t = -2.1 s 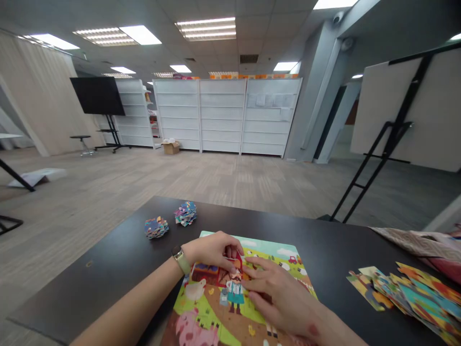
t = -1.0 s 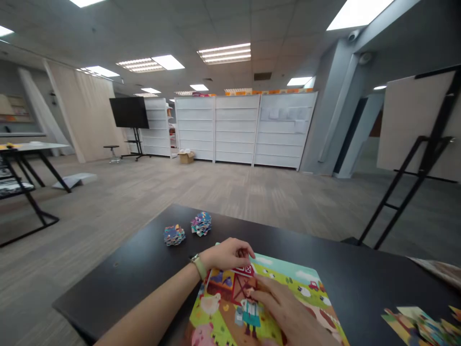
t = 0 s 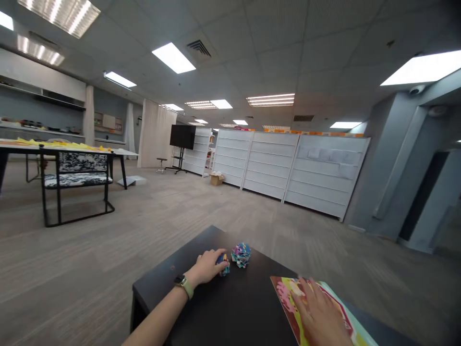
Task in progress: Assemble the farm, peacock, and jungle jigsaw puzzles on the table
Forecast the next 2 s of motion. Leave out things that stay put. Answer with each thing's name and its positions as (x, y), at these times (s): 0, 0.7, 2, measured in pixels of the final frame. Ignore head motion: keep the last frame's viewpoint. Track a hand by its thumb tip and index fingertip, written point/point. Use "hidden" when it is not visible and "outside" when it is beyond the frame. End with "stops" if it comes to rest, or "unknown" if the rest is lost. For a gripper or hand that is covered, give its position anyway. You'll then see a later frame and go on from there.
bunch of peacock puzzle pieces: (241, 255) (230, 264) (229, 293)
left hand: (227, 264)/(227, 253) (224, 280)/(227, 270) (232, 320)/(232, 278)
right hand: (294, 302)/(293, 281) (230, 258)/(232, 253) (232, 325)/(231, 278)

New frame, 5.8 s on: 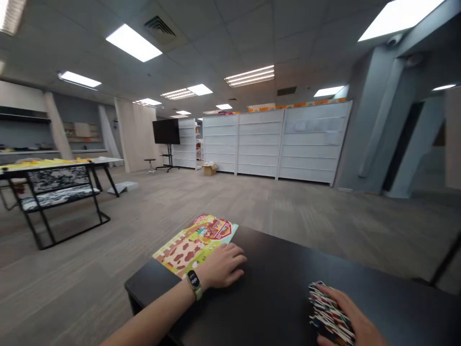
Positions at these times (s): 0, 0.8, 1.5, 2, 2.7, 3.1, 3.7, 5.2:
bunch of peacock puzzle pieces: hidden (309, 289) (312, 290) (310, 288) (320, 286) (324, 287) (354, 294) (354, 294)
purple edge puzzle piece: hidden hidden hidden hidden (284, 278) (289, 287) (295, 318) (317, 341)
left hand: (246, 276)/(251, 262) (311, 316)/(310, 275) (280, 291)/(293, 265) (289, 293)/(294, 262) (285, 295)/(290, 261) (289, 303)/(294, 280) (286, 293)/(291, 283) (307, 311)/(304, 305)

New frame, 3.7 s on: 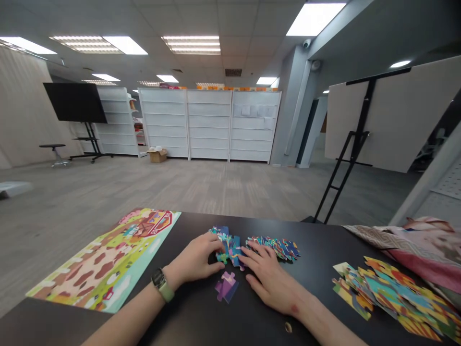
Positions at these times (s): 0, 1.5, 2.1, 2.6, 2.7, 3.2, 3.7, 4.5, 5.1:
purple edge puzzle piece: (227, 286) (242, 299) (251, 307) (255, 328) (249, 329) (252, 333) (239, 318) (233, 315) (233, 318)
purple puzzle piece with feather spots: hidden (237, 265) (226, 294) (224, 288) (228, 286) (248, 285) (258, 303) (251, 318) (257, 318)
left hand: (221, 266)/(225, 256) (237, 275)/(235, 271) (222, 312)/(233, 288) (229, 307)/(226, 278) (233, 293)/(229, 277) (249, 295)/(239, 281) (240, 337)/(245, 309) (232, 326)/(240, 310) (227, 340)/(235, 307)
right hand: (252, 277)/(236, 259) (246, 322)/(240, 291) (265, 323)/(248, 293) (249, 335)/(261, 315) (242, 325)/(262, 321) (251, 280)/(241, 268) (260, 298)/(259, 292) (252, 303)/(246, 306) (261, 322)/(253, 304)

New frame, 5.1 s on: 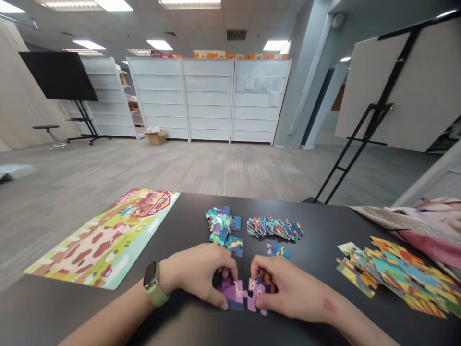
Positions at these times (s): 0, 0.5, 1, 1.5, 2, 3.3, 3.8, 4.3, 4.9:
purple edge puzzle piece: (233, 295) (237, 298) (238, 299) (248, 304) (251, 318) (250, 317) (250, 317) (250, 316) (270, 303)
purple puzzle piece with feather spots: (258, 295) (251, 280) (252, 282) (255, 277) (248, 287) (248, 284) (248, 289) (248, 285) (274, 276)
blue puzzle piece with purple corner: (278, 251) (278, 251) (278, 251) hidden hidden (281, 262) (270, 271) (215, 270) (191, 255)
left hand: (227, 315)/(236, 285) (236, 326)/(227, 291) (232, 326)/(230, 294) (253, 337)/(248, 280) (256, 339)/(252, 285) (209, 242)/(206, 237) (251, 281)/(245, 270) (218, 266)/(227, 262) (192, 246)/(200, 247)
right hand: (262, 300)/(254, 283) (245, 279)/(243, 275) (250, 281)/(249, 278) (259, 253)/(253, 261) (259, 262)/(248, 258) (287, 277)/(270, 247) (267, 263)/(266, 256) (257, 302)/(246, 269) (290, 237)/(283, 219)

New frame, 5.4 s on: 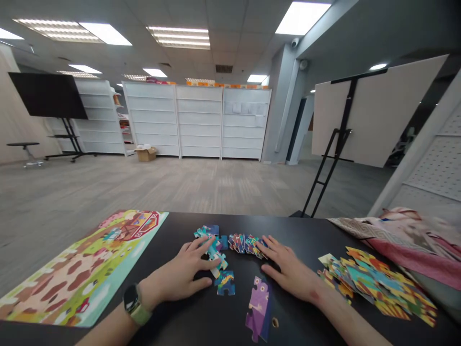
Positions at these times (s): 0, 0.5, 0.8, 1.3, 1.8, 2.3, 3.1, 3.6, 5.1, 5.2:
purple edge puzzle piece: (258, 323) (258, 323) (258, 323) (259, 322) (266, 318) (267, 336) (266, 335) (267, 333) (266, 337) (266, 338)
purple puzzle piece with feather spots: (261, 294) (261, 294) (261, 294) (262, 292) (267, 290) (261, 302) (261, 302) (259, 302) (256, 304) (256, 304)
blue puzzle piece with purple corner: (163, 281) (148, 285) stops
teal and pink puzzle piece: hidden hidden (206, 248) (209, 249) (215, 258) (244, 290) (250, 320) (243, 332) stops
pink peacock puzzle piece: hidden hidden hidden hidden (206, 251) (206, 251) (206, 251) (206, 251) (240, 303) (240, 303)
blue puzzle piece with yellow streak: (225, 283) (225, 283) (225, 283) (225, 283) (225, 283) (225, 283) (217, 283) (212, 284) hidden hidden
left hand: (208, 282)/(224, 264) (204, 270)/(214, 260) (198, 268)/(187, 274) (203, 259)/(208, 243) (209, 272)/(214, 256) (232, 305)/(238, 285) outside/(259, 334) (216, 303)/(224, 299) (236, 289)/(244, 294) (237, 293)/(244, 298)
right hand: (264, 266)/(256, 244) (265, 258)/(262, 252) (267, 258)/(262, 250) (259, 313)/(252, 282) (275, 318)/(262, 277) (275, 332)/(253, 284) (274, 331)/(253, 284) (275, 325)/(252, 290) (270, 325)/(252, 289) (270, 324)/(251, 288)

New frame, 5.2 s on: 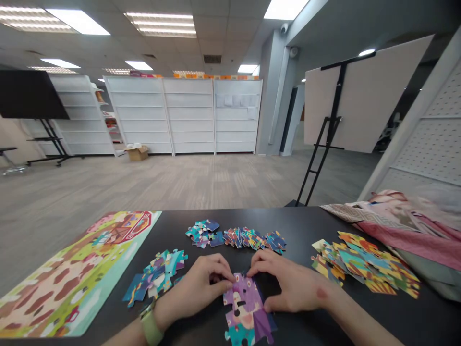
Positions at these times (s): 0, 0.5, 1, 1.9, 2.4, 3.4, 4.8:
dark blue and teal puzzle piece: hidden hidden hidden hidden hidden (205, 248) (229, 272)
left hand: (233, 286)/(240, 290) (229, 298)/(233, 299) (227, 316)/(238, 306) (232, 310)/(244, 315) (230, 330)/(244, 326) (201, 258)/(202, 258) (215, 285)/(237, 287)
right hand: (267, 313)/(247, 280) (269, 316)/(249, 282) (265, 321)/(250, 285) (264, 320)/(251, 284) (264, 325)/(251, 286) stops

